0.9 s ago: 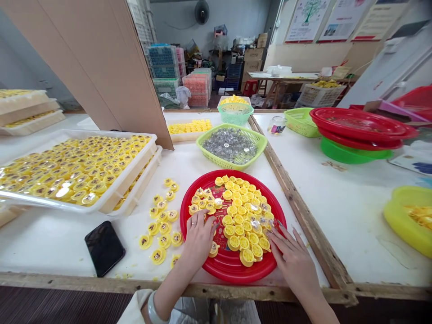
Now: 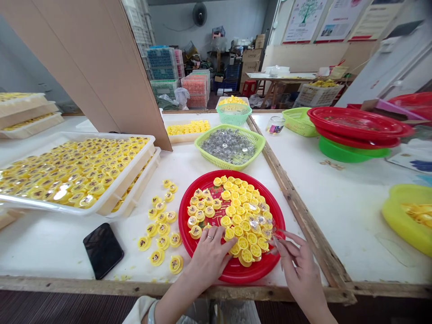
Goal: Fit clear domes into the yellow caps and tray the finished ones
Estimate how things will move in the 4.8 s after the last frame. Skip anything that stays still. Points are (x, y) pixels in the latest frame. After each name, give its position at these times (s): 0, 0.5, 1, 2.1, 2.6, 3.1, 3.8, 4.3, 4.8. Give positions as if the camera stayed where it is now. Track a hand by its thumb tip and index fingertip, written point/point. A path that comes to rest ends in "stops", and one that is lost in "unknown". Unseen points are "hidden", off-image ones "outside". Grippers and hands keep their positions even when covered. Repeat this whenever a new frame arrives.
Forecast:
yellow cap: (234, 248) (232, 249) (238, 255) (252, 282) (248, 276) (250, 272) (221, 257) stops
clear plastic dome: (273, 238) (270, 243) (242, 256) (255, 287) (250, 281) (252, 274) hidden hidden hidden
left hand: (231, 251)/(237, 239) (231, 254)/(231, 244) (234, 263)/(238, 238) (257, 300)/(256, 265) (244, 292)/(248, 261) (227, 283)/(239, 261) (225, 260)/(226, 256) (225, 255)/(229, 253) (224, 238)/(225, 233)
right hand: (280, 245)/(280, 233) (273, 250)/(269, 243) (251, 255)/(251, 239) unknown

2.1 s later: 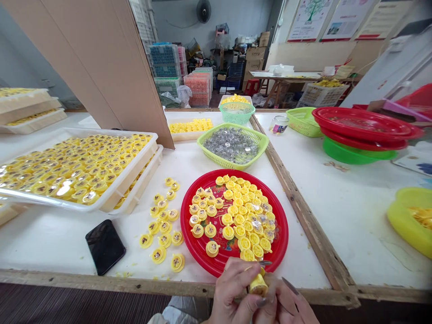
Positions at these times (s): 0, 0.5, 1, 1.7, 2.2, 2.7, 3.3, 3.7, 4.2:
yellow cap: (257, 283) (252, 277) (253, 272) (223, 257) (224, 256) (223, 255) (222, 254) stops
yellow cap: (228, 232) (228, 232) (228, 232) (228, 232) (228, 232) (228, 235) (235, 252) (243, 260) (248, 274)
clear plastic dome: (259, 289) (253, 281) (255, 275) hidden hidden hidden hidden hidden hidden
clear plastic dome: hidden hidden hidden hidden hidden (271, 232) (265, 248) (249, 259) (249, 273)
left hand: (261, 302)/(260, 267) (247, 293)/(251, 262) (229, 283)/(241, 261) (227, 260)/(228, 256) (227, 255)/(231, 253) (226, 238)/(227, 233) (252, 257)/(240, 250) (244, 267)/(250, 257) (270, 299)/(255, 268)

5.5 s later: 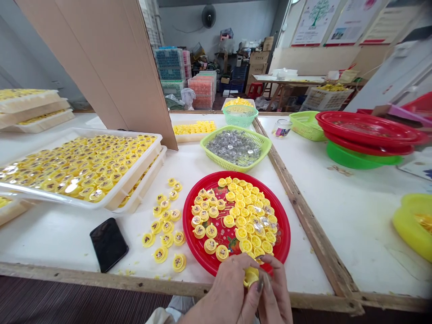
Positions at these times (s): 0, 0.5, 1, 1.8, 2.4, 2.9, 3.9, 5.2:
yellow cap: (251, 277) hidden hidden hidden (220, 240) stops
yellow cap: (229, 221) (229, 221) (229, 221) (230, 221) (252, 243) (260, 263) (253, 280) hidden
clear plastic dome: hidden hidden hidden (281, 234) (259, 239) (262, 262) hidden hidden
left hand: (255, 285)/(257, 268) (234, 238)/(235, 238) (224, 229)/(225, 222) (230, 224)/(228, 216) (254, 251)/(256, 242) (256, 286)/(272, 263) (249, 284)/(255, 267) (239, 238)/(238, 230)
right hand: (264, 276)/(261, 260) (276, 246)/(280, 239) (282, 238)/(285, 238) (288, 243)/(283, 235) (267, 261)/(261, 244) (268, 274)/(268, 258) (260, 287)/(263, 265) (273, 247)/(277, 250)

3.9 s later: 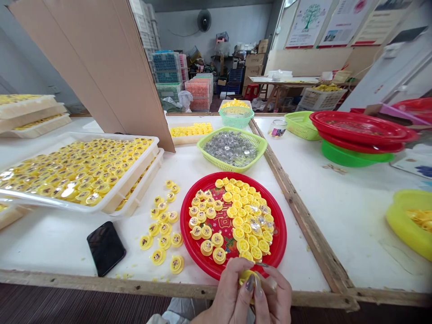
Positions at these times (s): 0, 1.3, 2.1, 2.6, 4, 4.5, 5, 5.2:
yellow cap: (248, 278) hidden (213, 225) stops
yellow cap: (238, 233) (236, 232) (251, 264) (253, 274) hidden (226, 242) stops
yellow cap: hidden hidden (235, 222) (235, 222) (234, 225) (236, 235) (251, 263) (255, 261)
clear plastic dome: hidden (265, 244) (255, 264) hidden hidden hidden hidden hidden
clear plastic dome: hidden hidden hidden hidden hidden (270, 227) (255, 260) (257, 261)
left hand: (245, 283)/(251, 266) (235, 238)/(235, 230) (265, 284)/(263, 256) (255, 284)/(259, 268) (235, 227)/(231, 220) (238, 241)/(237, 229) (258, 271)/(255, 259) (258, 267)/(264, 258)
right hand: (256, 286)/(259, 264) (268, 245)/(272, 248) (258, 262)/(254, 271) (260, 280)/(254, 259) (271, 231)/(267, 227) (275, 235)/(277, 237) (261, 256)/(252, 243) (263, 255)/(258, 243)

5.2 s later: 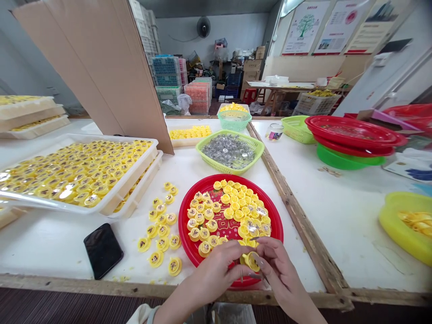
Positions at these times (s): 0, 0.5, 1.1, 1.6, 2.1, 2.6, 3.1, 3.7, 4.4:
yellow cap: (252, 261) (248, 264) hidden hidden hidden hidden (221, 230) stops
yellow cap: hidden hidden (241, 246) (241, 246) (241, 245) (245, 244) (251, 256) (256, 268) (251, 286)
clear plastic dome: hidden hidden hidden hidden (272, 235) (272, 239) (253, 255) (258, 268) hidden
left hand: (255, 267)/(261, 259) (251, 272)/(256, 250) (230, 225)/(234, 222) (231, 250)/(239, 238) (239, 249)/(241, 241) (244, 252)/(244, 241) (253, 268)/(260, 257) (266, 281)/(265, 272) (258, 295)/(257, 272)
right hand: (260, 256)/(255, 244) (258, 260)/(258, 238) (275, 238)/(268, 223) (277, 239)/(271, 233) (278, 242)/(274, 239) (276, 243)/(270, 235) (261, 249)/(262, 245) (268, 271)/(264, 261) unknown

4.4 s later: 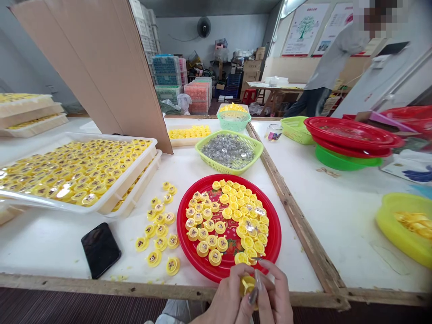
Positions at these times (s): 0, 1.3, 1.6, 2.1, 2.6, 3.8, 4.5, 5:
yellow cap: (248, 286) (233, 244) stops
yellow cap: (227, 212) (228, 215) (227, 216) (247, 247) (257, 266) (256, 271) (246, 256) (253, 262)
clear plastic dome: hidden (281, 228) (275, 231) (252, 241) (260, 263) (258, 267) (255, 263) (254, 260)
left hand: (255, 295)/(255, 272) (226, 219)/(227, 210) (228, 218)/(227, 210) (247, 256)/(250, 245) (260, 276)/(266, 259) (255, 273)/(264, 260) (249, 253)/(252, 242) (247, 265)/(254, 250)

